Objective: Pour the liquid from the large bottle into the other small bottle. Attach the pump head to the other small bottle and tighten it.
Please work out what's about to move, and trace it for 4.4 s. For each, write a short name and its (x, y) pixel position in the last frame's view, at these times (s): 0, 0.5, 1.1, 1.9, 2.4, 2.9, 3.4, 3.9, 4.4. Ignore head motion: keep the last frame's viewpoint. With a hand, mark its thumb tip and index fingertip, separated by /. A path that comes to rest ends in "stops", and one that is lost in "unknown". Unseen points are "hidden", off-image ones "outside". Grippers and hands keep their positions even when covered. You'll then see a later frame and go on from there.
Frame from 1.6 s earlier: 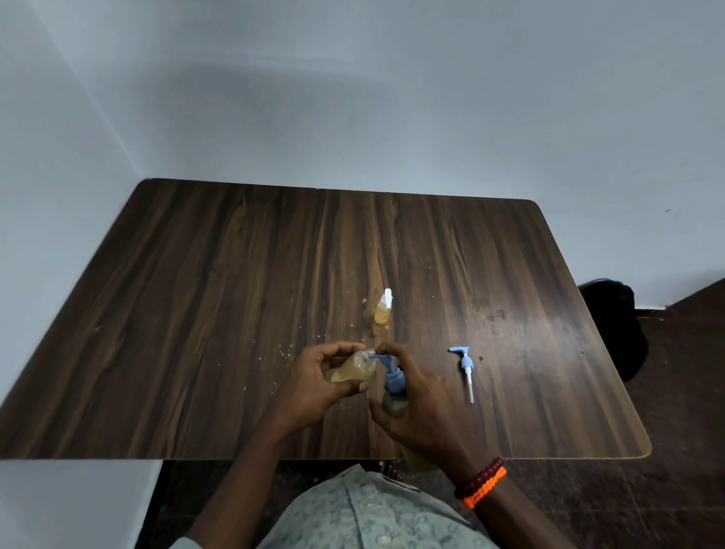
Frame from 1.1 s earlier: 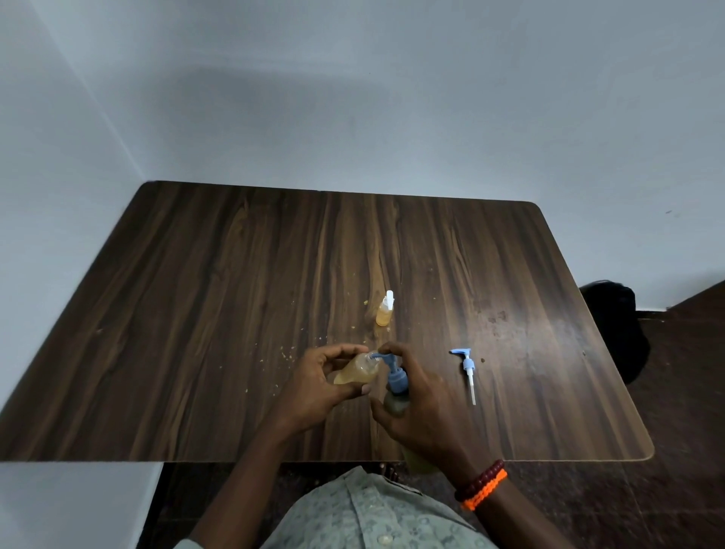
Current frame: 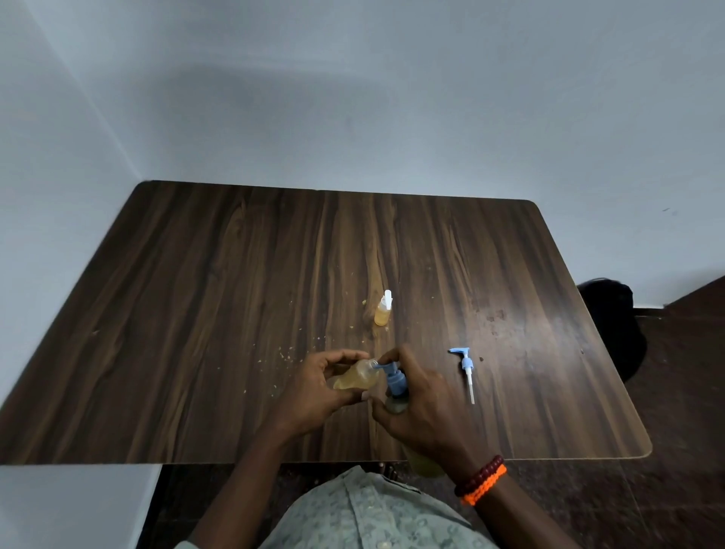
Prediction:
large pump bottle: (403, 419) (392, 408) (346, 346) (326, 314) stops
small clear bottle: (356, 377) (350, 368) (295, 364) (299, 353) (309, 356) (360, 354) (398, 360) (414, 364) (417, 361)
blue pump head with tube: (468, 366) (468, 366) (468, 366) (468, 366) (468, 366) (468, 366) (462, 360) (458, 312) (441, 318)
left hand: (369, 396)/(367, 358) (359, 385)/(355, 346) (307, 381)/(297, 346) (310, 368)/(301, 337) (319, 373)/(308, 342) (370, 375)/(362, 342) (406, 379)/(399, 347) (424, 381)/(419, 348) (426, 379)/(423, 344)
right hand: (368, 397)/(381, 362) (358, 414)/(371, 368) (328, 357)/(333, 326) (324, 324)/(315, 308) (336, 331)/(333, 277) (410, 385)/(422, 370) (464, 357)/(472, 357) (466, 310)/(470, 299) (454, 318)/(455, 303)

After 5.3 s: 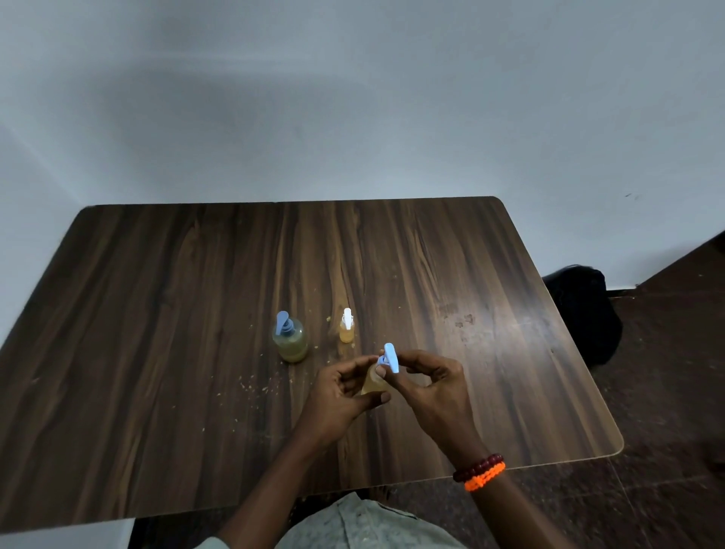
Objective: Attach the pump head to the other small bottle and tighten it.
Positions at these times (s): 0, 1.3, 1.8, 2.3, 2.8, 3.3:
small clear bottle: (373, 380) (372, 386) (370, 381) (396, 372) (409, 327) (401, 324)
blue pump head with tube: (387, 360) (388, 366) (381, 359) (415, 356) (417, 316) (407, 317)
left hand: (385, 399)/(380, 357) (382, 403)/(380, 360) (383, 399)/(376, 358) (410, 378)/(408, 345) (409, 336)/(409, 316) (399, 333)/(402, 312)
right hand: (382, 369)/(387, 351) (374, 375)/(391, 332) (375, 372)/(382, 349) (405, 365)/(413, 347) (413, 320)/(414, 312) (405, 321)/(406, 312)

